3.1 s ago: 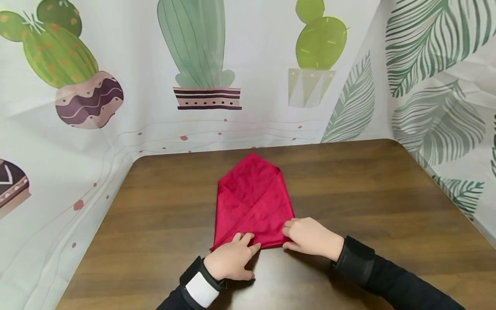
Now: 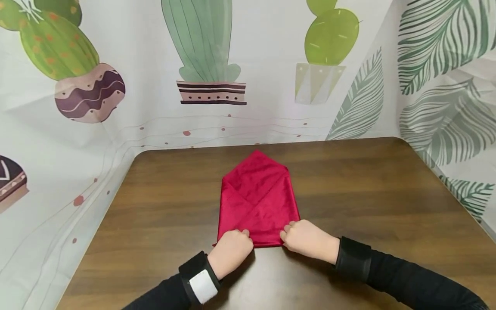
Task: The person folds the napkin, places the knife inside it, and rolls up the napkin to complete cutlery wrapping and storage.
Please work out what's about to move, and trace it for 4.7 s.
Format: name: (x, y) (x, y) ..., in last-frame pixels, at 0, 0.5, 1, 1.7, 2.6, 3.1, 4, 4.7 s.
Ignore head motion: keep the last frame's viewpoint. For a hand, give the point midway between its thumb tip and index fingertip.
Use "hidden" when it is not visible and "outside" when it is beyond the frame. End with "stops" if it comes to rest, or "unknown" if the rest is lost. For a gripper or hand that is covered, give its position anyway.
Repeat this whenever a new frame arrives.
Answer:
left hand: (241, 243) (244, 241) (236, 238) (227, 230) (225, 231) (223, 231) (232, 224) (235, 224)
right hand: (283, 239) (278, 238) (279, 239) (279, 227) (283, 228) (282, 228) (280, 220) (279, 223)

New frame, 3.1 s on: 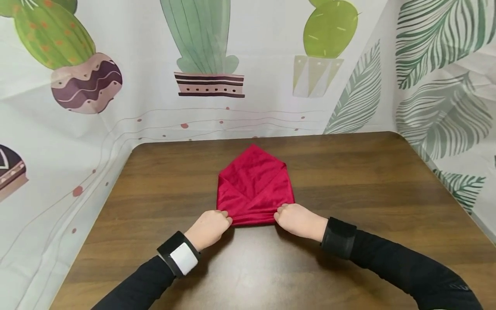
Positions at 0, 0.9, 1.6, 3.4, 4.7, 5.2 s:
red satin napkin: (254, 189) (255, 188) (256, 187) (255, 183) (257, 178) (257, 176)
left hand: (221, 222) (230, 216) (233, 216) (244, 208) (248, 196) (249, 195)

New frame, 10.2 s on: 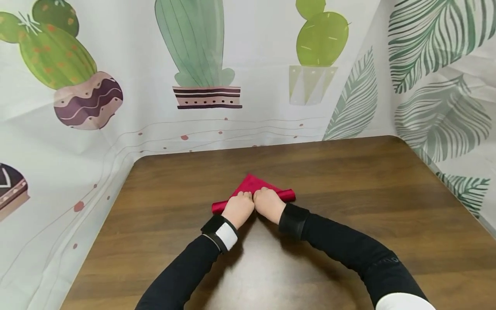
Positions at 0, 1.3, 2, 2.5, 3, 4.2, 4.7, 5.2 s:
red satin napkin: (253, 189) (251, 192) (250, 192) (252, 192) (252, 193) (252, 195) (252, 194) (256, 178)
left hand: (245, 199) (243, 202) (242, 202) (245, 198) (245, 200) (244, 192) (247, 187) (251, 177)

